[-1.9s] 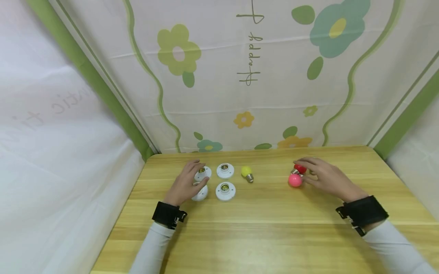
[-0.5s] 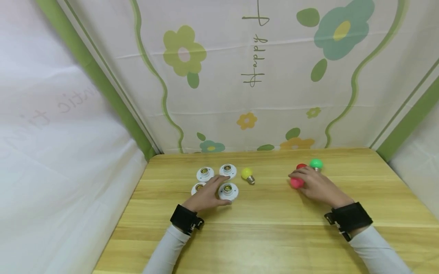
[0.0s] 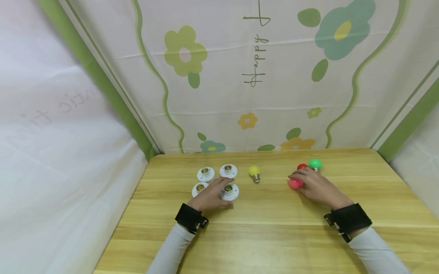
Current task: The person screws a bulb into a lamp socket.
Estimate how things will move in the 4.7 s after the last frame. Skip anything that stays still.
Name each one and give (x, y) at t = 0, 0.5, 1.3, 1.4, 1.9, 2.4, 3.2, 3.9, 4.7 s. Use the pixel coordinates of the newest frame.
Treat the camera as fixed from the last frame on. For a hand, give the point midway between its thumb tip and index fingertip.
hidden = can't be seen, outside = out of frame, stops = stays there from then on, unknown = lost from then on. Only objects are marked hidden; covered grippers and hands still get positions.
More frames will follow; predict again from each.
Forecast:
pink light bulb: (296, 183) (295, 183) (290, 181) (290, 180) (286, 175) (282, 174) (271, 176) (262, 179) (258, 182)
white lamp socket: (230, 192) (230, 193) (230, 192) (231, 191) (233, 191) (238, 191) (245, 192) (251, 193) (255, 194)
left hand: (234, 194) (233, 196) (232, 196) (233, 196) (235, 194) (240, 194) (248, 195) (255, 197) (261, 195)
right hand: (294, 184) (294, 184) (288, 182) (287, 182) (284, 177) (281, 176) (269, 179) (261, 182) (258, 185)

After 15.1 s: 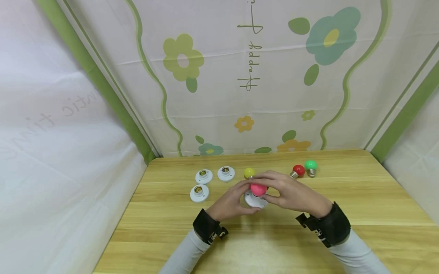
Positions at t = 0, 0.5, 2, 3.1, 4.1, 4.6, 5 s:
pink light bulb: (259, 190) (259, 188) (258, 188) (256, 186) (261, 185) (266, 184) (271, 184)
white lamp socket: (256, 200) (255, 200) (254, 198) (252, 195) (257, 197) (262, 195) (268, 194)
left hand: (261, 199) (261, 199) (262, 198) (261, 195) (258, 194) (254, 196) (252, 199)
right hand: (256, 192) (256, 193) (255, 191) (252, 191) (257, 189) (264, 188) (269, 188)

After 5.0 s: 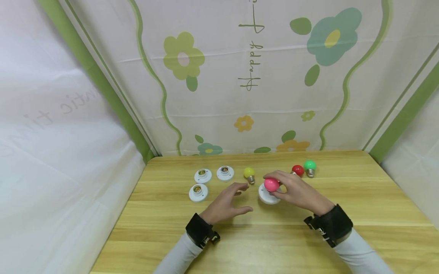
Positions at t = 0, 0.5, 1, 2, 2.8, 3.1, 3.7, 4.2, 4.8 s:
pink light bulb: (271, 184) (276, 184) (280, 184) stops
left hand: (252, 199) (250, 201) (250, 202) (242, 194) (235, 174) (233, 171) (230, 171) (228, 173) (228, 176)
right hand: (269, 188) (274, 188) (277, 188) (274, 183) (248, 175) (245, 174) (245, 174) (246, 177) (247, 178)

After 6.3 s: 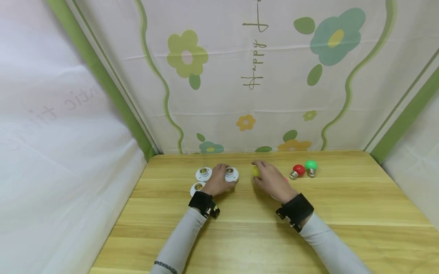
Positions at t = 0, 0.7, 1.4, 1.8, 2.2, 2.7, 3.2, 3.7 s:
yellow light bulb: (256, 171) (259, 169) (262, 166) (263, 164) (265, 164) (265, 164) (263, 165) (261, 166)
white lamp socket: (231, 174) (236, 174) (240, 175) (244, 177) (246, 177) (249, 178) stops
left hand: (232, 175) (238, 177) (243, 177) (246, 178) (249, 179) (252, 180) (255, 181) (256, 182)
right hand: (254, 172) (257, 170) (259, 166) (261, 164) (263, 163) (263, 164) (262, 166) (260, 166)

